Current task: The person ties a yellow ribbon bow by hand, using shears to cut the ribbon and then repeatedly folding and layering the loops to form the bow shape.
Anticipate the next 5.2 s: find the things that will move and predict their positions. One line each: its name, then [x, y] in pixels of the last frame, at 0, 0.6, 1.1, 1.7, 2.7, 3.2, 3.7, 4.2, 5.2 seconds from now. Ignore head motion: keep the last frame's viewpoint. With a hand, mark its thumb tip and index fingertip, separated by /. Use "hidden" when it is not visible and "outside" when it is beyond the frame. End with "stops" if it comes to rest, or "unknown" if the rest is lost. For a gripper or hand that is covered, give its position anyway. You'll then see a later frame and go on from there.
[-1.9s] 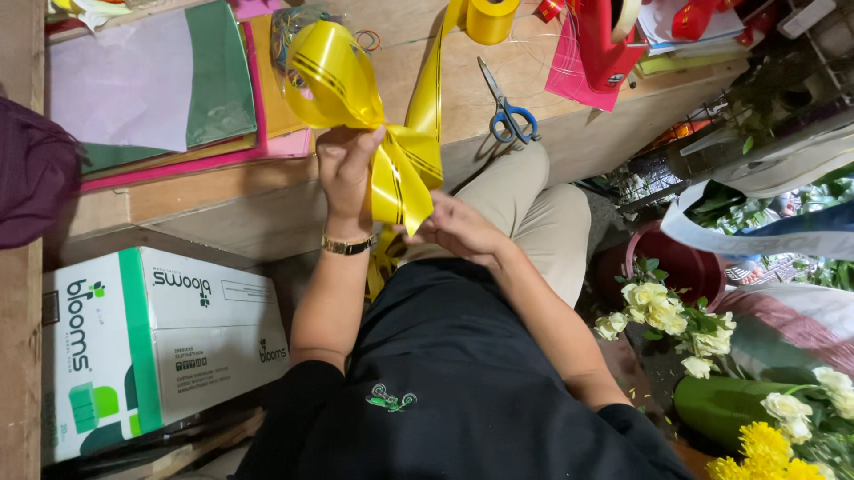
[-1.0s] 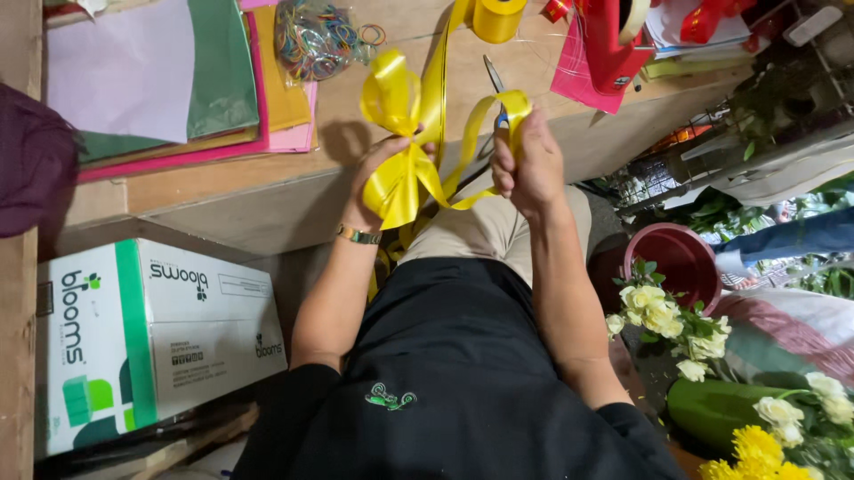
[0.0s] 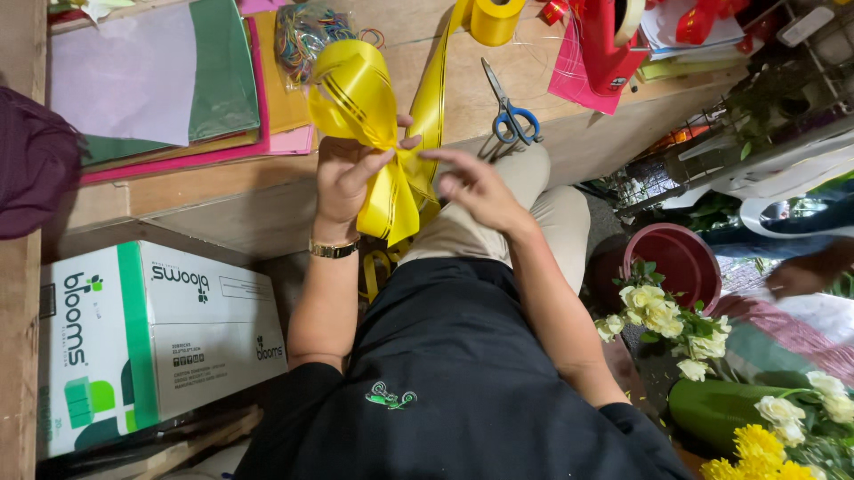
yellow ribbon bow: [380, 144] [276, 124] [246, 129] [412, 166] [443, 203] [421, 167] [432, 180] stops
left hand: [390, 154]/[387, 115] [282, 116]/[289, 116] [252, 118]/[255, 123] [415, 166]/[411, 167] [452, 206]/[444, 201] [426, 180]/[421, 179] [433, 189]/[428, 193] [453, 185]/[445, 175] [451, 184]/[445, 168]
right hand: [441, 181]/[423, 153] [459, 185]/[466, 150] [534, 172]/[541, 168] [500, 157]/[500, 151] [493, 157]/[498, 155] [434, 207]/[439, 192] [453, 178]/[449, 171] stops

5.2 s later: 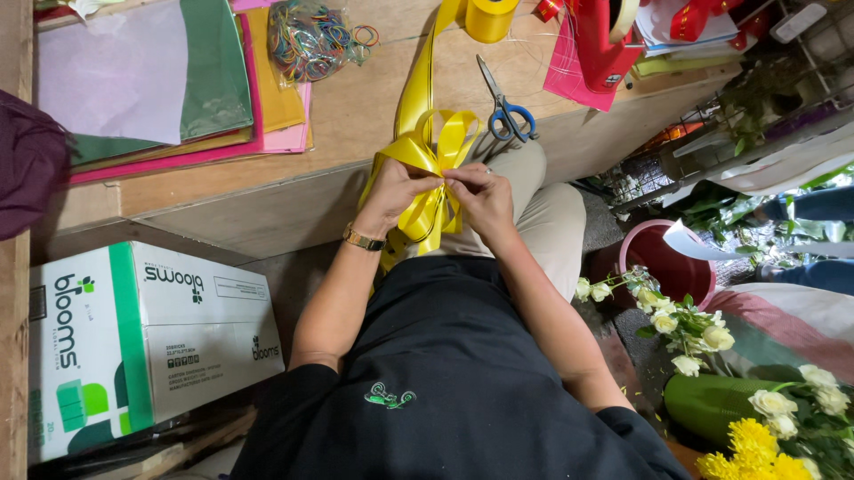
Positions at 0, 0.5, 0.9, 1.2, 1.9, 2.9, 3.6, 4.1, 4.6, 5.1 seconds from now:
yellow ribbon bow: [432, 173] [430, 173] [416, 159] [186, 127] [246, 123] [282, 120] [434, 145] [466, 158] [468, 164] [472, 167]
left hand: [448, 181]/[442, 164] [448, 175]/[442, 172] [416, 157]/[411, 159] [205, 130]/[217, 147] [254, 129]/[251, 119] [289, 125]/[296, 126] [444, 158]/[438, 165] [465, 176]/[456, 178] [463, 174]/[460, 169] [461, 178]/[459, 171]
right hand: [448, 181]/[443, 170] [441, 182]/[439, 168] [444, 173]/[448, 152] [510, 124]/[508, 118] [546, 51]/[543, 48] [606, 31]/[605, 30] [467, 175]/[472, 165] [457, 181]/[474, 166] [455, 179]/[481, 172] [460, 179]/[469, 172]

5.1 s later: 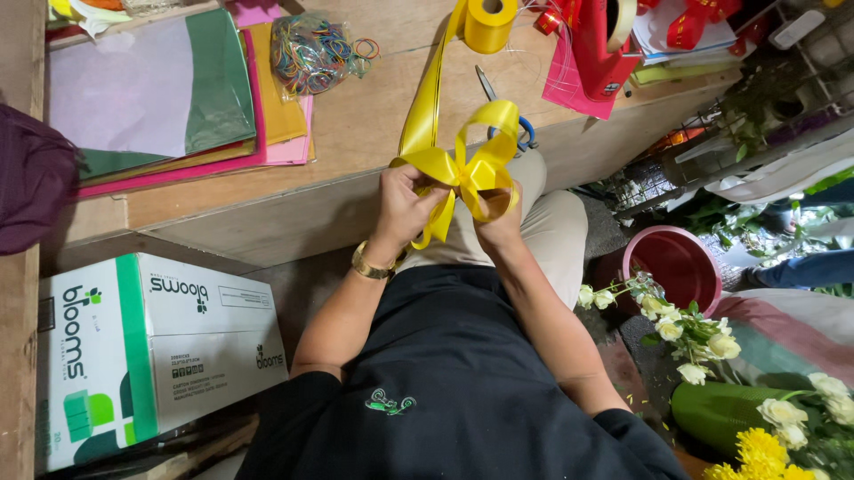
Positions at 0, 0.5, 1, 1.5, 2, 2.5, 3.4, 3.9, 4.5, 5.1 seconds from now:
yellow ribbon bow: [464, 173] [452, 191] [461, 172] [428, 147] [421, 167] [414, 166] [435, 245] [428, 251] [436, 227] [452, 174]
left hand: [453, 185]/[451, 177] [446, 210]/[452, 186] [446, 198]/[438, 200] [458, 203]/[483, 167] [464, 191]/[468, 182] [453, 180]/[462, 183] [450, 211]/[454, 210] [454, 195]/[459, 201] [454, 184]/[446, 183] [403, 164]/[343, 146]
right hand: [453, 185]/[462, 178] [455, 200]/[465, 203] [473, 175]/[475, 182] [464, 188]/[469, 192] [470, 180]/[475, 184] [474, 173]/[496, 167] [459, 192]/[451, 208] [457, 215]/[456, 214] [457, 194]/[452, 192] [494, 164]/[492, 163]

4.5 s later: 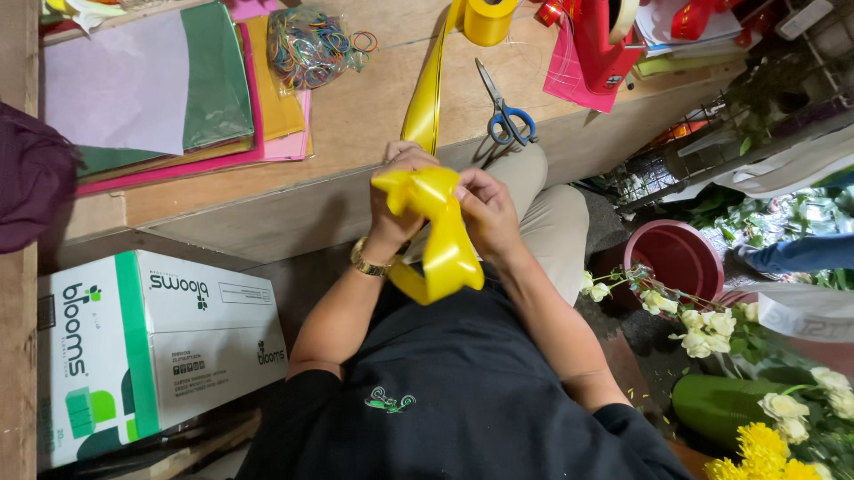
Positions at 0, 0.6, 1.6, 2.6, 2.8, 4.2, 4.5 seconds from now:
yellow ribbon bow: [434, 224] [451, 170] [417, 229] [421, 203] [396, 170] [391, 117] [407, 109]
long yellow ribbon strip: [422, 113] [422, 113] [422, 113] [422, 113] [422, 113] [422, 113] [424, 183]
blue-handled scissors: [502, 111] [502, 111] [502, 111] [502, 111] [502, 111] [505, 198] [480, 225]
left hand: [452, 181]/[443, 179] [400, 160]/[338, 142] [453, 185]/[442, 203] [439, 190]/[432, 201] [395, 154]/[397, 164] [405, 143]/[395, 111] [418, 167]/[404, 125]
right hand: [455, 190]/[450, 188] [493, 160]/[491, 158] [462, 196]/[447, 213] [455, 199]/[454, 203] [499, 143]/[502, 124] [484, 211]/[488, 183] [468, 247]/[464, 225]

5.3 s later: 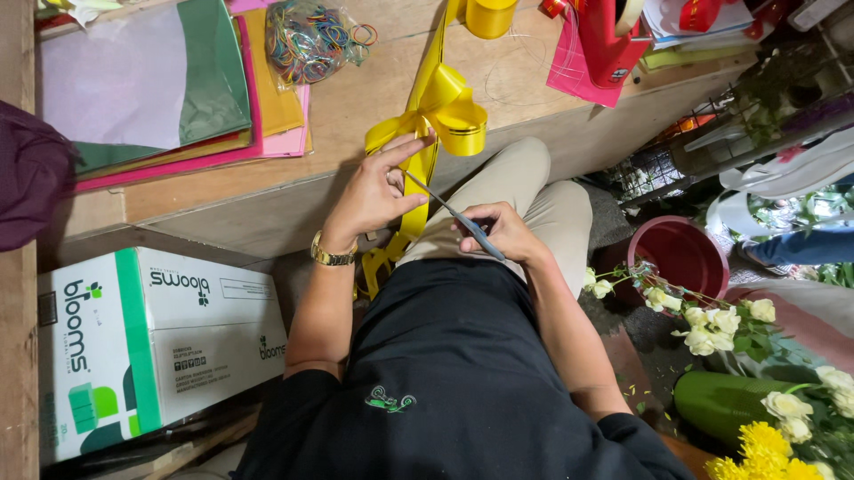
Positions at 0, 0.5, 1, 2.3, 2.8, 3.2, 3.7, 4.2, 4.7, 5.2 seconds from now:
yellow ribbon bow: [434, 117] [379, 114] [400, 129] [497, 29] [360, 8] stops
long yellow ribbon strip: [414, 207] [384, 199] [385, 218] [352, 184] [362, 191] [366, 174] [467, 237] [466, 189] [466, 193] [452, 204]
blue-handled scissors: [463, 223] [491, 138] [476, 91] stops
left hand: [426, 202]/[426, 142] [390, 176]/[381, 123] [396, 180]/[407, 136] [374, 169]/[356, 142] [390, 184]/[385, 175] [332, 135]/[323, 134] [435, 208]/[424, 144] [432, 168]/[436, 173] [454, 195]/[450, 175] [431, 169]/[438, 158]
right hand: [456, 250]/[455, 229] [483, 162]/[489, 139] [464, 127]/[456, 98] [517, 110]/[516, 93] [426, 128]/[417, 100] [446, 219]/[434, 189] [481, 200]/[468, 181] [500, 190]/[522, 148] [449, 176]/[466, 174] [448, 189]/[451, 174]

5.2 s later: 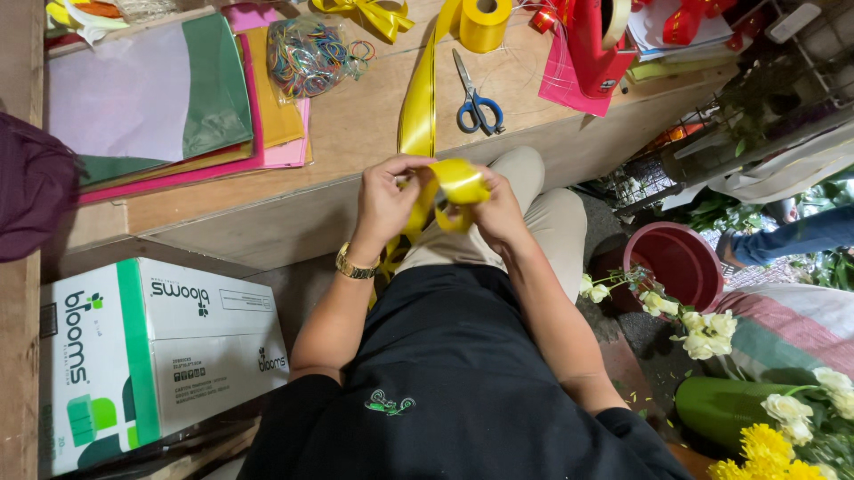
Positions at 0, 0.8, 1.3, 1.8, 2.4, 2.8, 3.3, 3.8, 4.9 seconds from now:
long yellow ribbon strip: [451, 189] [444, 164] [463, 173] [457, 171] [456, 170] [447, 205] [452, 171] [456, 174] [449, 172]
left hand: [429, 172]/[436, 161] [422, 168]/[424, 159] [452, 189]/[445, 176] [451, 183]/[446, 177] [446, 181]/[441, 178] [433, 176]/[443, 169] [438, 183]/[438, 178] [444, 189]/[441, 184] [452, 181]/[443, 180]
right hand: [446, 191]/[448, 177] [451, 197]/[458, 169] [449, 178]/[458, 179] [451, 173]/[458, 172] [453, 182]/[465, 172] [454, 178]/[461, 169] [448, 182]/[466, 173] [455, 187]/[468, 178] [449, 183]/[458, 177]

